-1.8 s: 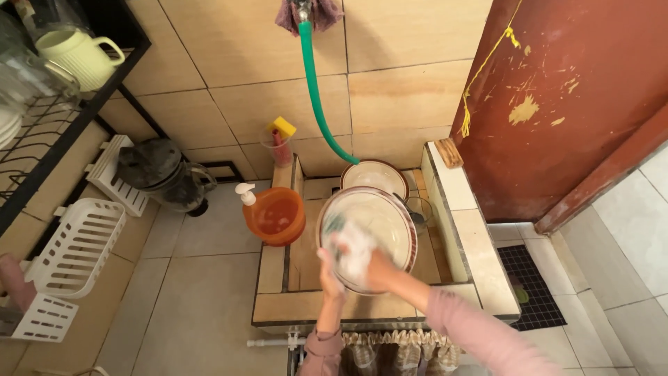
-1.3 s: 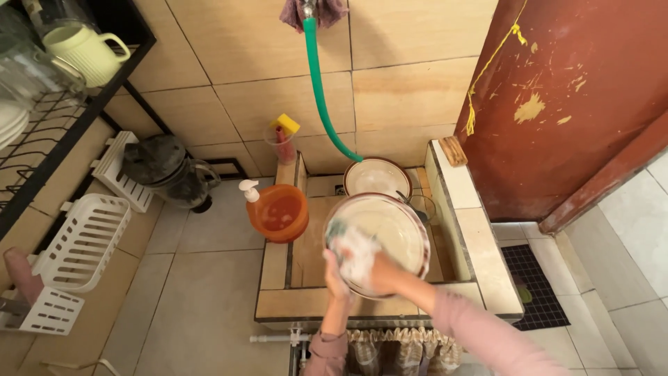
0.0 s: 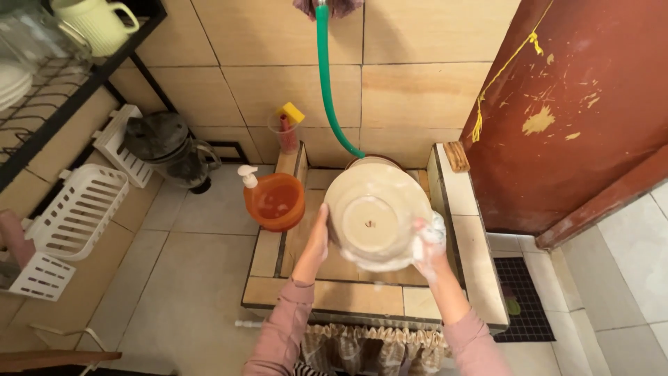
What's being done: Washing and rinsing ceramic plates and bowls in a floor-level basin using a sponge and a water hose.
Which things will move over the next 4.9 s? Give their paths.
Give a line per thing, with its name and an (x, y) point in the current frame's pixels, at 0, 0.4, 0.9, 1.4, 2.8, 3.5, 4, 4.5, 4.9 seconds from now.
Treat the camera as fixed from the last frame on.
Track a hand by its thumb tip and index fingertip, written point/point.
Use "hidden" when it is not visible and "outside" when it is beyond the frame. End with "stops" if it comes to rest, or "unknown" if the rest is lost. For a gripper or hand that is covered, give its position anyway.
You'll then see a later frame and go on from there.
cream ceramic plate with brown rim: (376, 216) (376, 216) (371, 219) (356, 205) (340, 214) (359, 226) (335, 214) (333, 218) (360, 233)
soapy green scouring sponge: (434, 228) (436, 218) (428, 218) (371, 220) (369, 211) (326, 204) (377, 236) (371, 202) (331, 191)
left hand: (327, 196)/(329, 195) (324, 201)/(329, 195) (322, 206)/(325, 200) (326, 211)/(326, 206) (307, 213)/(309, 206) (317, 225)/(331, 226) (292, 216)/(304, 221) (289, 218)/(304, 225) (315, 227)/(330, 232)
right hand: (403, 213)/(414, 206) (416, 200)/(410, 203) (413, 203)/(411, 206) (352, 236)/(364, 220) (362, 221)/(361, 218) (326, 220)/(329, 209) (381, 223)/(381, 214) (371, 202)/(375, 192) (338, 198)/(344, 188)

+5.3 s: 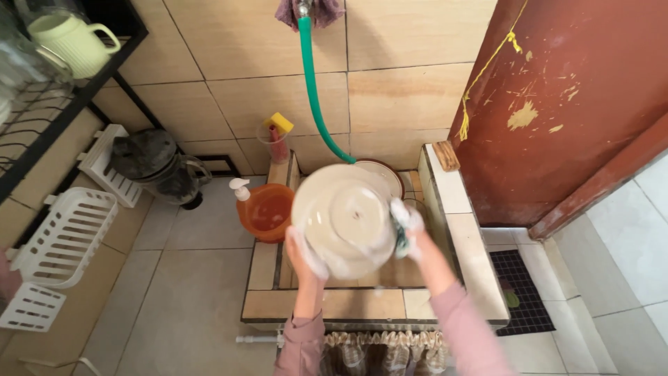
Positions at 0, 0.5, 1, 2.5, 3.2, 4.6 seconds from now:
cream ceramic plate with brown rim: (345, 220) (366, 207) (347, 239) (338, 232) (344, 237) (359, 245)
soapy green scouring sponge: (402, 234) (395, 233) (358, 267) (339, 242) (335, 257) (370, 262)
left hand: (295, 226)/(306, 232) (329, 234)/(320, 232) (308, 234)/(312, 239) (301, 244)/(308, 244) (302, 243)/(314, 242) (339, 257)/(336, 247)
right hand: (394, 203)/(390, 205) (380, 230)/(387, 221) (350, 286)/(347, 267) (336, 265)/(337, 253) (338, 279)/(331, 260) (376, 269)/(370, 264)

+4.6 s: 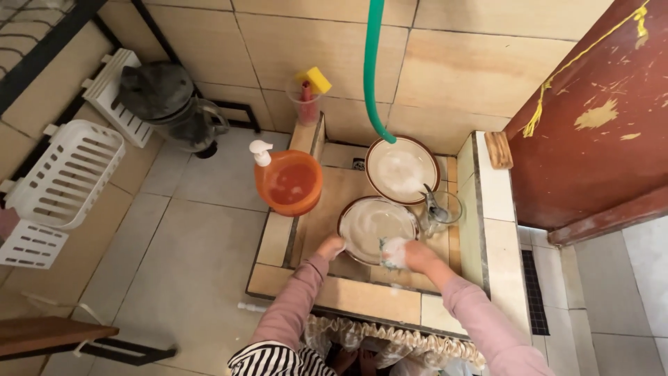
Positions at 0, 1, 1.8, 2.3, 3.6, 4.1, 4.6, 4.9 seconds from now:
soapy green scouring sponge: (388, 253) (412, 229) (459, 265) (459, 231) (404, 227) (407, 235) (400, 223) (400, 224)
bunch of metal spoons: (434, 207) (434, 207) (439, 211) (423, 212) (403, 265) (386, 243) (380, 234) (376, 236)
left hand: (355, 240)/(352, 227) (386, 225)/(385, 209) (422, 202)/(428, 202) (402, 232)/(402, 226) (408, 267)/(412, 264) (392, 248)/(400, 253) (388, 254)/(391, 236) (388, 255)/(380, 227)
right hand: (394, 262)/(388, 254) (403, 236)/(411, 223) (459, 258)/(462, 251) (474, 218)/(465, 208) (406, 225)/(406, 213) (407, 213)/(407, 202) (412, 198)/(408, 205) (393, 216)/(397, 213)

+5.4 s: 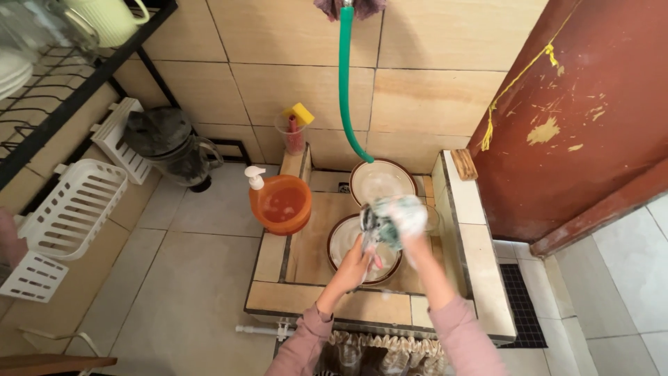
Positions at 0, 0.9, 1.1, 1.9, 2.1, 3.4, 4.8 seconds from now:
soapy green scouring sponge: (387, 222) (368, 221) (375, 217) (395, 214) (394, 222) (377, 233) (375, 234)
bunch of metal spoons: (367, 230) (373, 250) (374, 255) (375, 243) (376, 241) (375, 224) (376, 218)
left hand: (374, 251)/(372, 230) (384, 255)/(386, 246) (385, 260)/(384, 255) (382, 259)/(384, 256) (378, 257)/(380, 252) (382, 249)/(385, 251) (385, 254)/(383, 257)
right hand: (383, 200)/(394, 193) (357, 223)/(369, 212) (365, 222)/(380, 208) (380, 213)/(390, 210) (387, 201)/(387, 206) (378, 227)/(381, 217) (373, 228)/(383, 213)

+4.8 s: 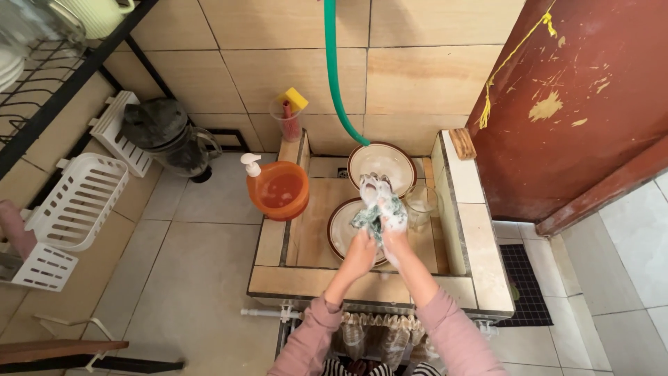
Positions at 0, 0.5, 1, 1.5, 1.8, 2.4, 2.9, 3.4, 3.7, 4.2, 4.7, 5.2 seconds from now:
soapy green scouring sponge: (373, 217) (377, 223) (375, 212) (367, 209) (374, 207) (379, 208) (375, 224) (372, 223) (368, 220) (358, 223) (359, 219) (367, 216)
bunch of metal spoons: (374, 201) (372, 205) (355, 206) (348, 202) (354, 199) (364, 199) (363, 212) (362, 214) (355, 210) (342, 211) (341, 207) (330, 199)
left hand: (383, 236)/(382, 239) (387, 247)/(388, 227) (362, 193)/(358, 190) (363, 191)/(362, 190) (365, 190)/(363, 186) (366, 189)/(358, 182) (363, 193)/(357, 183) (364, 196)/(355, 186) (359, 194)/(343, 188) (342, 193)/(347, 193) (342, 191)/(344, 196) (345, 197)/(345, 194)
right hand: (371, 211)/(381, 195) (346, 220)/(357, 194) (350, 214)/(356, 192) (348, 222)/(351, 205) (359, 213)/(358, 200) (360, 217)/(374, 198) (352, 223)/(362, 214) (351, 236)/(357, 219) (363, 247)/(373, 234) (342, 226)/(353, 222) (335, 239)/(348, 222) (345, 224)/(363, 224)

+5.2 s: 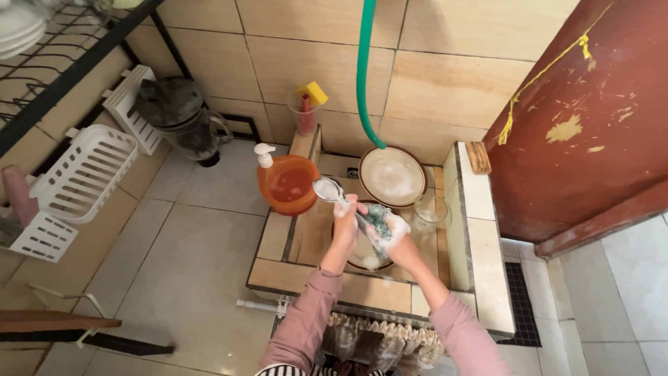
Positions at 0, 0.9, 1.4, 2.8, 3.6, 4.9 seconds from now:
soapy green scouring sponge: (378, 222) (452, 237) (450, 231) (281, 188) hidden hidden
bunch of metal spoons: (340, 201) (420, 203) (423, 208) stops
left hand: (354, 199)/(354, 196) (423, 209)/(424, 207) (415, 205)/(419, 211) (304, 210)/(301, 204) outside outside
right hand: (353, 228)/(371, 229) (442, 235)/(466, 234) (446, 223)/(451, 223) (299, 161)/(297, 152) outside (401, 1)/outside

